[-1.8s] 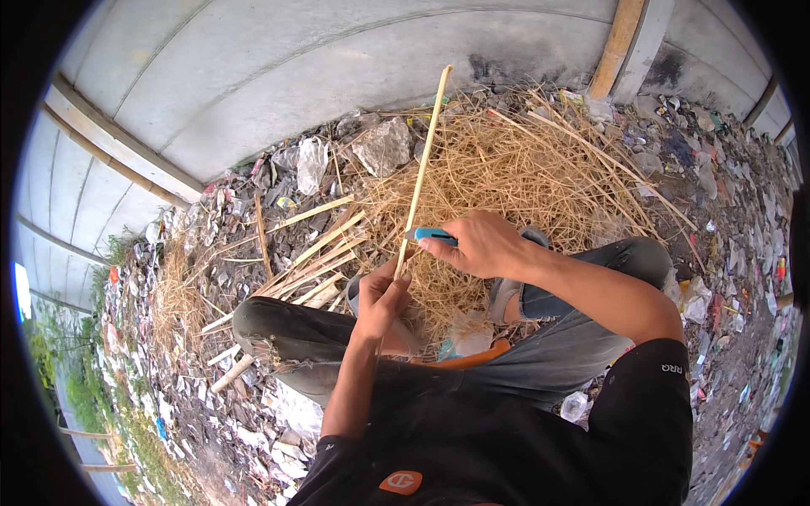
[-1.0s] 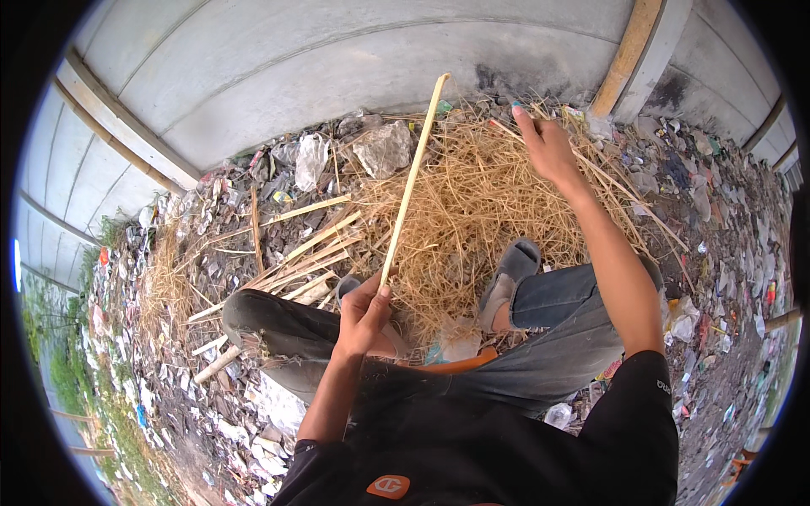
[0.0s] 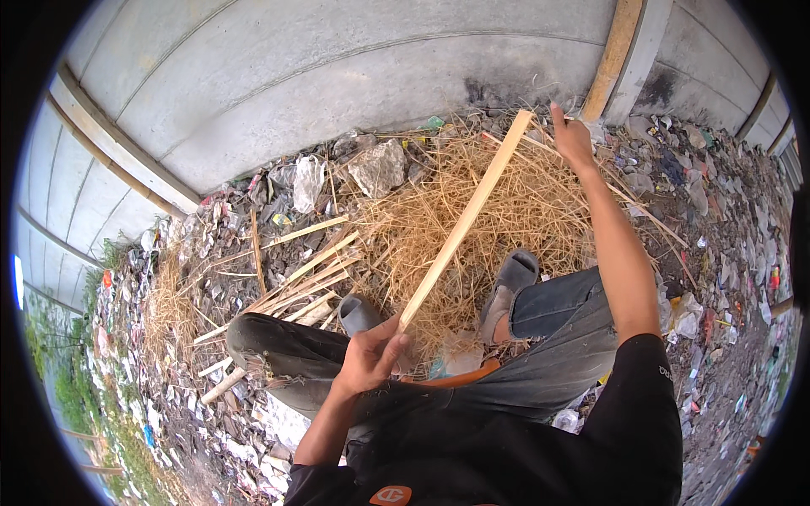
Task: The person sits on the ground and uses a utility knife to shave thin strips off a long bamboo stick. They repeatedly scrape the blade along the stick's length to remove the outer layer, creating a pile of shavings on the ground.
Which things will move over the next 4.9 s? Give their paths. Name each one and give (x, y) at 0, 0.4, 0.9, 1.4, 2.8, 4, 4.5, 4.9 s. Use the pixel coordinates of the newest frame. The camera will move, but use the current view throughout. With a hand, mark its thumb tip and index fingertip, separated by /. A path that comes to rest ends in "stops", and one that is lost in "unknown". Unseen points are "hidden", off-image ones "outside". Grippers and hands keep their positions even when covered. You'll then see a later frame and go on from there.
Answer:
long bamboo stick: (433, 276) (387, 248) (400, 250) (363, 270) (402, 291) (345, 264) (387, 249) (403, 295)
blue utility knife: (559, 116) (446, 212) (434, 223) (538, 113) (550, 118) (516, 119) (412, 277) (518, 131)
left hand: (403, 333)/(402, 314) (386, 286)/(387, 284) (402, 283)/(396, 295) (363, 314)/(367, 329) (372, 332)/(369, 337) (340, 320)/(357, 319) (383, 292)/(380, 305) (383, 342)/(379, 348)
right hand: (545, 104)/(557, 144) (424, 217)/(466, 237) (418, 218)/(456, 236) (525, 105)/(540, 147) (531, 112)/(544, 151) (506, 115)/(525, 158) (390, 289)/(437, 292) (503, 126)/(524, 164)

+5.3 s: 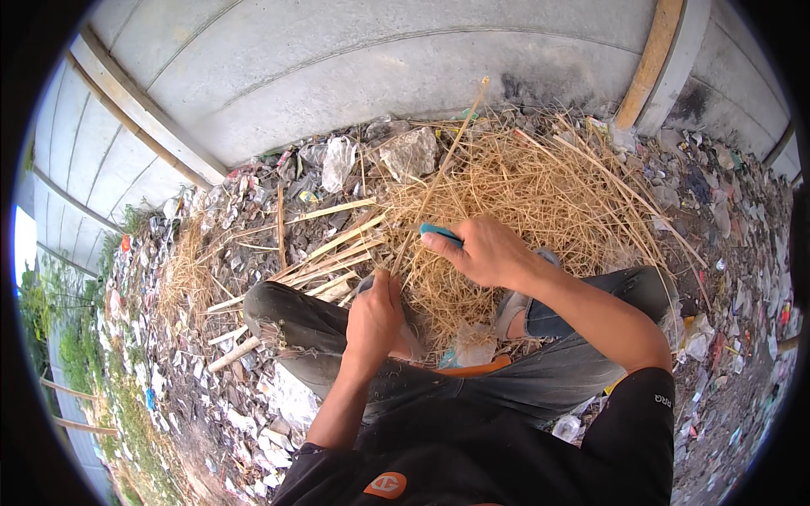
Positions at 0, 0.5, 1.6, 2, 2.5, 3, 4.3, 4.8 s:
long bamboo stick: (406, 240) (407, 275) (378, 251) (408, 264) (395, 267) (390, 267) (353, 241) (391, 223)
blue utility knife: (449, 237) (524, 163) (499, 140) (534, 132) (529, 147) (525, 157) (499, 191) (467, 251)
left hand: (396, 281)/(388, 285) (391, 311)/(382, 309) (364, 298)/(359, 301) (379, 299)/(372, 297) (356, 308)/(351, 305) (356, 307)/(352, 306) (368, 270)/(377, 280) (410, 248)/(396, 266)
right hand: (427, 240)/(474, 263) (509, 158)/(534, 193) (481, 139)/(509, 175) (512, 145)/(525, 136) (510, 161)/(519, 162) (517, 176)/(510, 161) (488, 200)/(502, 202) (464, 260)/(475, 254)

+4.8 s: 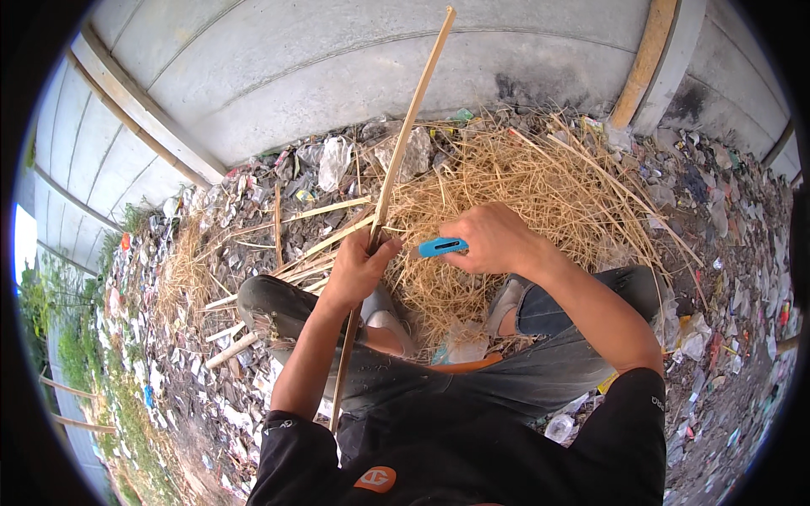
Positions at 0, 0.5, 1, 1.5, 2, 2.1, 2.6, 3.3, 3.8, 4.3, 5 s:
long bamboo stick: (380, 218) (375, 217) (395, 219) (342, 214) (404, 214) (402, 215) (407, 219) (397, 216) (400, 215) (390, 213) (372, 202)
blue utility knife: (453, 245) (454, 250) (451, 258) (457, 233) (457, 234) (457, 235) (456, 241) (456, 240) (452, 245) (454, 232) (469, 221)
left hand: (398, 242)/(384, 260) (402, 242)/(395, 253) (419, 259)/(414, 263) (362, 216)/(362, 230) (424, 241)/(415, 257) (419, 242)/(411, 259) (417, 244)/(405, 255) (416, 241)/(409, 251) (411, 247)/(407, 255) (407, 244)/(407, 250) (395, 215)/(399, 230)
right hand: (450, 254)/(462, 248) (461, 250)/(467, 247) (454, 254)/(462, 249) (459, 229)/(467, 226) (447, 238)/(461, 238) (449, 239)/(461, 239) (448, 244)/(463, 247) (454, 244)/(465, 247) (454, 247)/(461, 246) (466, 229)/(468, 231) (472, 221)/(479, 224)

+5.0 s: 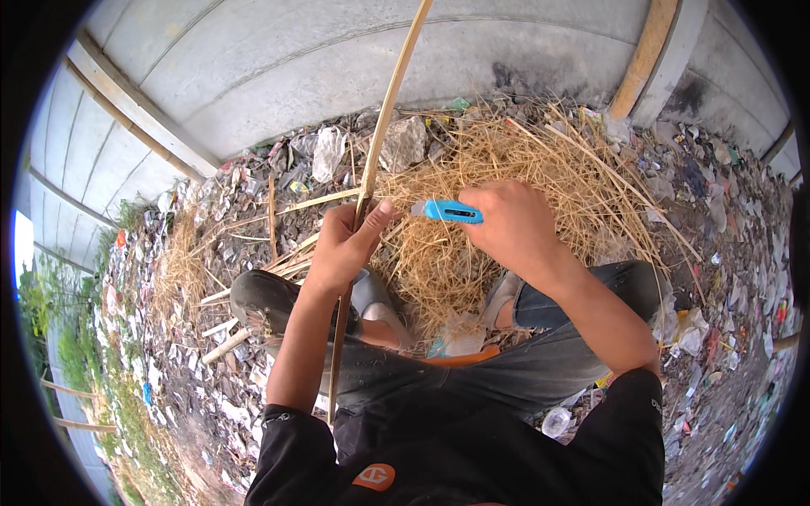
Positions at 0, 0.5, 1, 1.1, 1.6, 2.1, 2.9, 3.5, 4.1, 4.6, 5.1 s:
long bamboo stick: (366, 194) (391, 200) (371, 196) (384, 198) (384, 200) (389, 208) (306, 194) (348, 196) (358, 202) stops
blue utility knife: (466, 213) (459, 225) (460, 227) (457, 230) (455, 227) (443, 250) (499, 228) (465, 202) (459, 207) (463, 180) (452, 195)
left hand: (389, 207)/(393, 222) (409, 218)/(408, 239) (403, 217)/(400, 228) (410, 221)/(405, 236) (407, 245)/(404, 239) (419, 262)/(413, 256) (327, 207)/(330, 214) (343, 208)/(366, 218) (355, 211)/(377, 223) stops
right hand: (469, 212)/(476, 216) (465, 225)/(469, 228) (463, 225)/(468, 227) (460, 231)/(463, 229) (465, 230)/(461, 222) (450, 238)/(435, 228) (460, 233)/(461, 196) (451, 211)/(466, 191) (459, 215)/(451, 199) (462, 180)/(447, 163) (446, 209)/(449, 183)

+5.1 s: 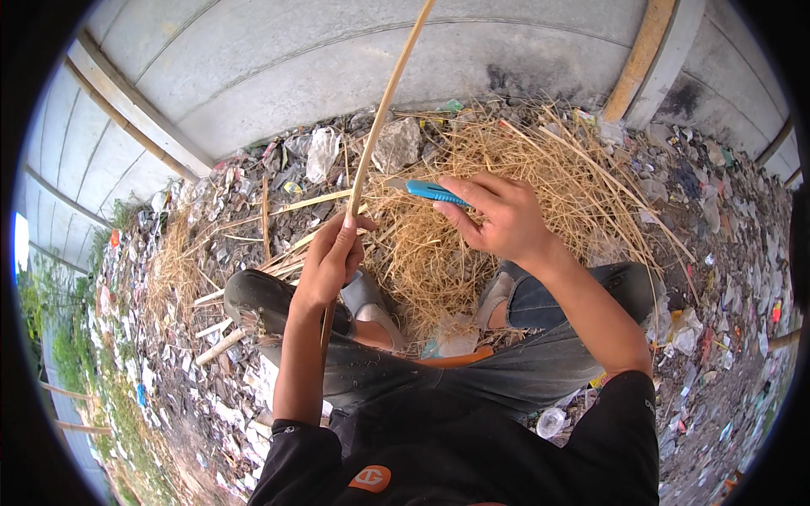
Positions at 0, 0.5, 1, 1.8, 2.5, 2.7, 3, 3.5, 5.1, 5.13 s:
long bamboo stick: (354, 202) (360, 204) (373, 206) (373, 207) (330, 210) (340, 208) (347, 208) stops
blue utility knife: (445, 195) (435, 224) (427, 238) (428, 235) (446, 207) (440, 220) (437, 229) (440, 215) (462, 172) (464, 172)
left hand: (349, 215)/(371, 228) (361, 222)/(375, 235) (388, 242)/(381, 251) (389, 245)/(384, 251) (354, 237)/(344, 247) (362, 233)/(358, 241) (366, 233)/(364, 243) (364, 233)/(363, 245) (365, 234)/(369, 236) (365, 234)/(369, 236)
right hand: (440, 209)/(443, 184) (439, 237)/(438, 211) (434, 249)/(430, 228) (433, 248)/(430, 225) (448, 223)/(450, 198) (445, 233)/(445, 209) (451, 241)/(442, 215) (435, 229)/(453, 219) (461, 173)/(468, 209) (461, 173)/(469, 209)

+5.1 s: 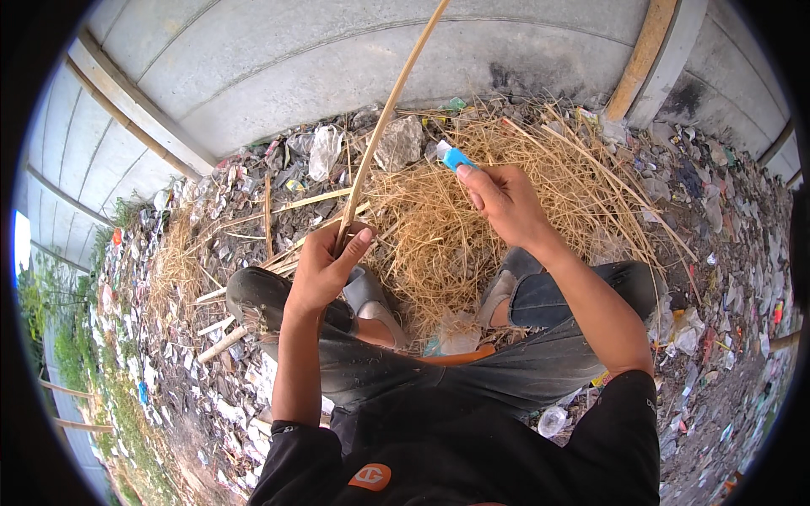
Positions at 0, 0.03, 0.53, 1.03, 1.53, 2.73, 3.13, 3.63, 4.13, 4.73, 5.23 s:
blue utility knife: (464, 170) (466, 170) (460, 187) (460, 177) (460, 174) (461, 187) (465, 187) stops
right hand: (463, 170)/(470, 207) (463, 170)/(471, 207) (460, 178)/(450, 198) (457, 179)/(462, 202) (459, 175)/(465, 200) (460, 186)/(452, 203) (463, 173)/(462, 206) (463, 168)/(480, 213) (462, 172)/(462, 201) (462, 167)/(485, 210) (465, 168)/(474, 207)

